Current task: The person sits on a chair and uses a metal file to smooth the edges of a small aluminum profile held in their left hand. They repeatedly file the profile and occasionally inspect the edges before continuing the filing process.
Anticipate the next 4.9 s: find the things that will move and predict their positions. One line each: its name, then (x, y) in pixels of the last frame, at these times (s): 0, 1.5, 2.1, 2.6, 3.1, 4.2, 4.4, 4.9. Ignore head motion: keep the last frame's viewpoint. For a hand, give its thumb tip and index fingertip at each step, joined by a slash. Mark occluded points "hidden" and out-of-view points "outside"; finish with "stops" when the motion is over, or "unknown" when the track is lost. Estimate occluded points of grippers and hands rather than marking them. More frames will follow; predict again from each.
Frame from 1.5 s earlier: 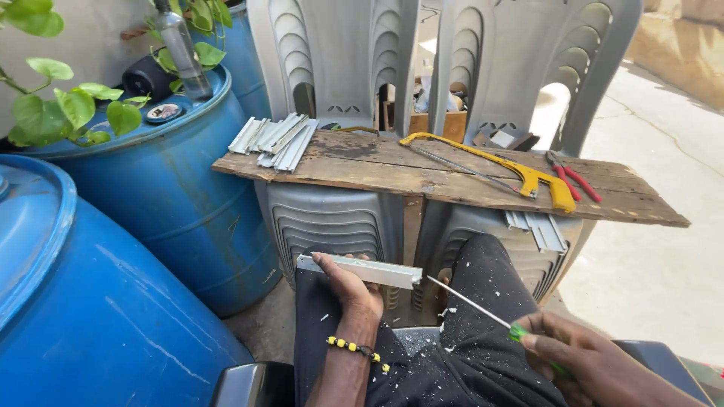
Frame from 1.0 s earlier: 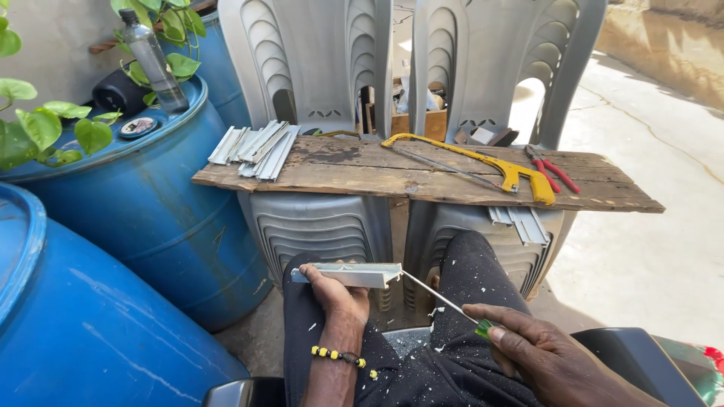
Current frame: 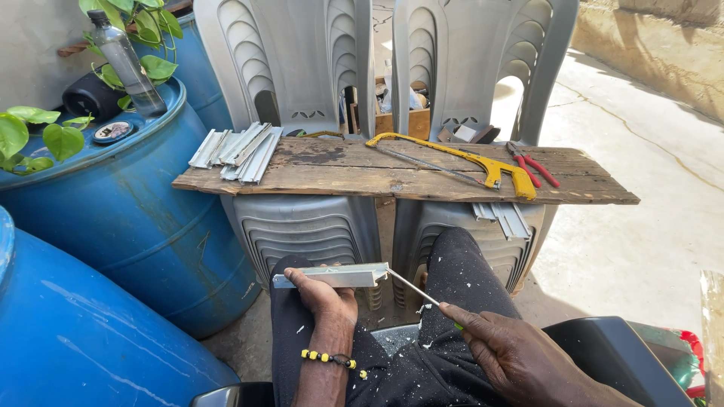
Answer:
aluminum profile piece: (331, 277) (330, 273) (376, 277) (344, 276) (374, 279) (349, 282) (368, 285) (346, 278)
green-handled screwdriver-like file: (450, 312) (443, 308) (439, 309) (442, 313) (440, 314) (462, 333) (435, 317) (421, 349)
left hand: (284, 275)/(318, 266) (283, 273)/(315, 258) (321, 259)/(362, 258) (299, 266)/(336, 258) (323, 258)/(365, 257) (301, 262)/(347, 255) (317, 257)/(370, 250) (300, 255)/(343, 226)
right hand: (466, 339)/(441, 304) (457, 334)/(436, 299) (448, 328)/(427, 297) (455, 334)/(431, 306) (445, 327)/(445, 313) (460, 342)/(461, 331) (440, 333)/(437, 321) (464, 396)/(429, 347)

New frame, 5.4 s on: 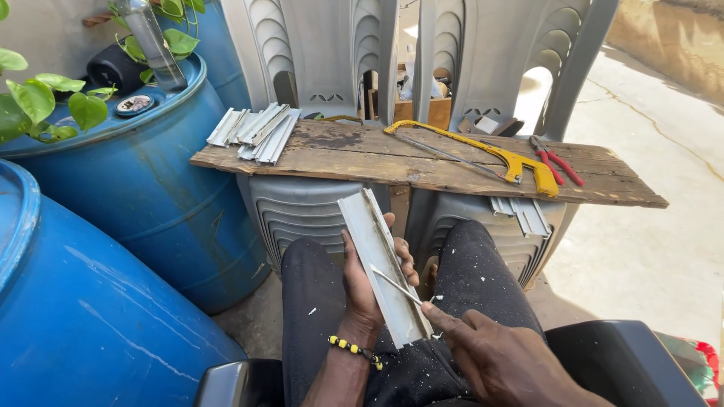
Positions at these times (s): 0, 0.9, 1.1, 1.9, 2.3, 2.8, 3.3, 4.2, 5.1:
aluminum profile piece: (385, 268) (347, 244) (349, 249) (366, 258) (391, 265) (389, 267) (396, 270) (396, 263) (392, 276)
green-handled screwdriver-like file: (423, 305) (486, 303) (500, 306) (455, 318) (467, 261) (431, 291) (434, 291) (425, 271) (442, 289)
left hand: (338, 237)/(391, 219) (304, 233)/(335, 199) (308, 231)/(336, 200) (323, 237)/(355, 230) (352, 239)/(390, 231) (344, 241)/(385, 230) (355, 245)/(394, 235) (358, 242)/(397, 235) (356, 233)/(413, 242)
right hand: (457, 355)/(424, 310) (498, 332)/(485, 289) (493, 334)/(478, 290) (465, 332)/(440, 305) (479, 277)/(450, 251) (455, 318)/(430, 286) (449, 317)/(428, 275) (445, 315)/(425, 267) (465, 320)/(435, 281)

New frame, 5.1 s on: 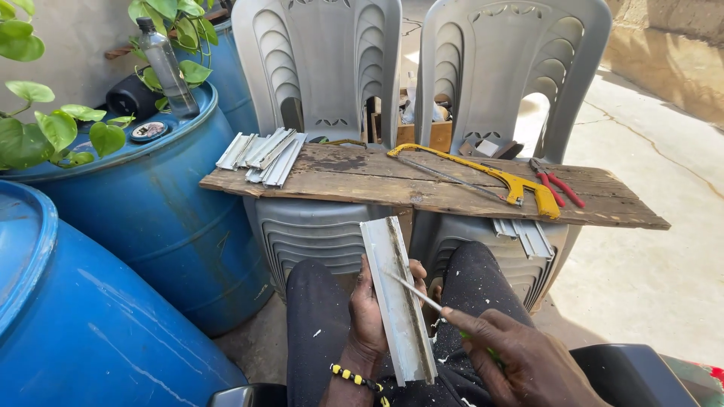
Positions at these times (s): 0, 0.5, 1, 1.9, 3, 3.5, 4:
aluminum profile piece: (398, 301) (402, 312) (406, 315) (396, 316) (387, 287) (388, 289) (386, 296)
green-handled screwdriver-like file: (448, 314) (525, 267) (493, 299) (446, 319) (478, 316) (469, 338) (484, 306)
left hand: (363, 258)/(419, 266) (366, 260)/(423, 247) (372, 262)/(413, 262) (374, 259)/(399, 277) (338, 257)/(362, 245) (330, 258)/(363, 237) (320, 257)/(366, 243)
right hand: (472, 346)/(441, 306) (520, 289)/(512, 250) (489, 307)/(478, 297) (464, 350)/(441, 311) (480, 327)/(464, 306) (474, 345)/(458, 334) (466, 345)/(472, 320)

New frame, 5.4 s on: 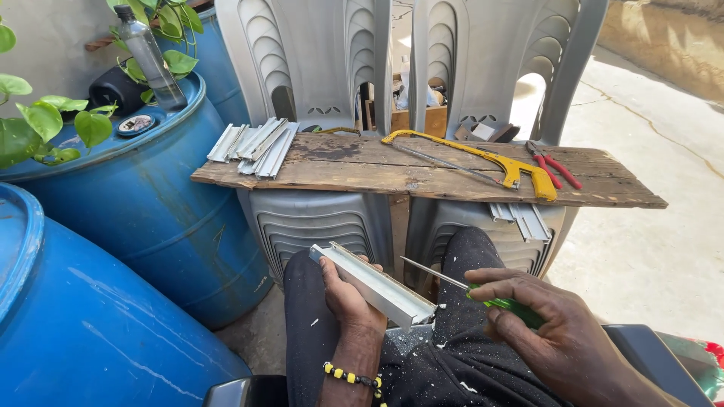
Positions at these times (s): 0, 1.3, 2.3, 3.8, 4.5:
aluminum profile piece: (373, 285) (400, 302) (416, 303) (445, 310) (415, 294)
green-handled screwdriver-like file: (471, 289) (436, 331) hidden (489, 260) (491, 321)
left hand: (318, 262)/(352, 251) (355, 251)/(401, 259) (387, 257)/(427, 266) (417, 262)/(453, 263) (383, 249)/(382, 235)
right hand: (492, 313)/(470, 303) (450, 382)/(465, 380) (422, 388)/(450, 387) (482, 329)/(492, 341) (449, 315)/(474, 329)

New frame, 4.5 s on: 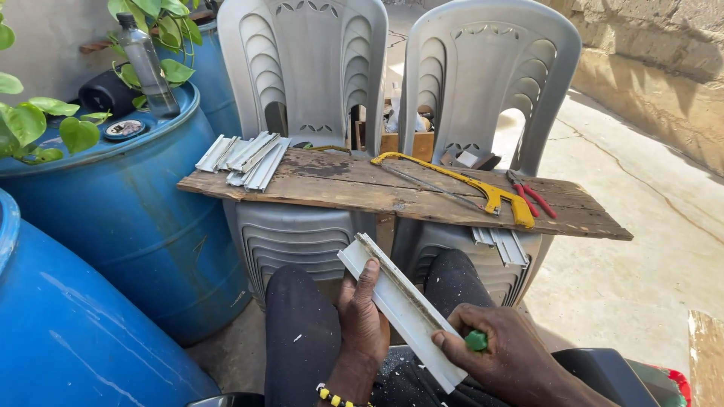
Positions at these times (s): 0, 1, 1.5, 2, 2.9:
aluminum profile piece: (403, 312) (395, 290) (376, 287) (386, 298) (395, 291)
green-handled screwdriver-like file: (475, 340) (497, 316) (446, 344) (426, 339) (495, 294)
left hand: (373, 266)/(371, 253) (393, 279)/(380, 258) (359, 263)/(374, 239) (373, 262)/(408, 266) (380, 270)/(392, 263)
right hand: (435, 334)/(458, 349) (459, 300)/(444, 301) (476, 402)/(454, 384) (434, 404)/(419, 391) (503, 297)/(481, 292)

